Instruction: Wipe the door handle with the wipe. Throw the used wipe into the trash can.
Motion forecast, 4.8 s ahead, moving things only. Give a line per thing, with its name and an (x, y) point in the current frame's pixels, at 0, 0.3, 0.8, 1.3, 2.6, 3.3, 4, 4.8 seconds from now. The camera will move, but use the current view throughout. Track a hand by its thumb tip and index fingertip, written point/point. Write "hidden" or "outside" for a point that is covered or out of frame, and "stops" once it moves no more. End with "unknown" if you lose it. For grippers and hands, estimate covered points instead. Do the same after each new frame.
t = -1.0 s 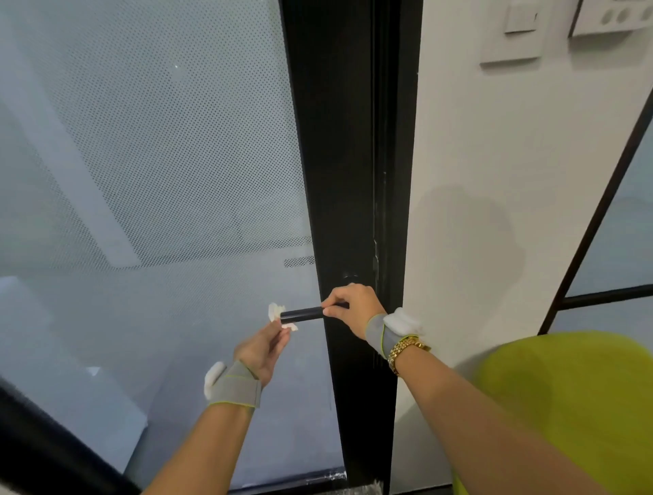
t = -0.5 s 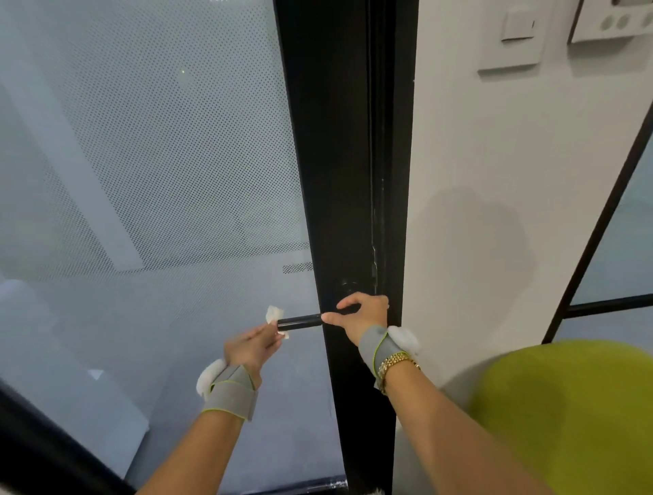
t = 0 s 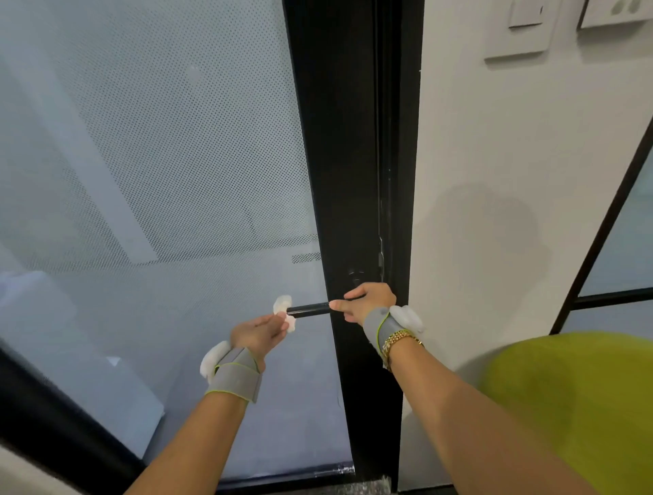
crumpled white wipe: (284, 310) (285, 306) (284, 312) (284, 308) (169, 336) outside hidden outside
left hand: (284, 313)/(283, 317) (284, 309)/(282, 312) (285, 317)/(287, 321) (286, 313)/(284, 315) (161, 357)/(161, 327) outside unknown
right hand: (324, 303)/(340, 300) (325, 301)/(341, 300) (326, 300)/(340, 299) (326, 300)/(341, 298) (173, 317)/(165, 303) outside unknown

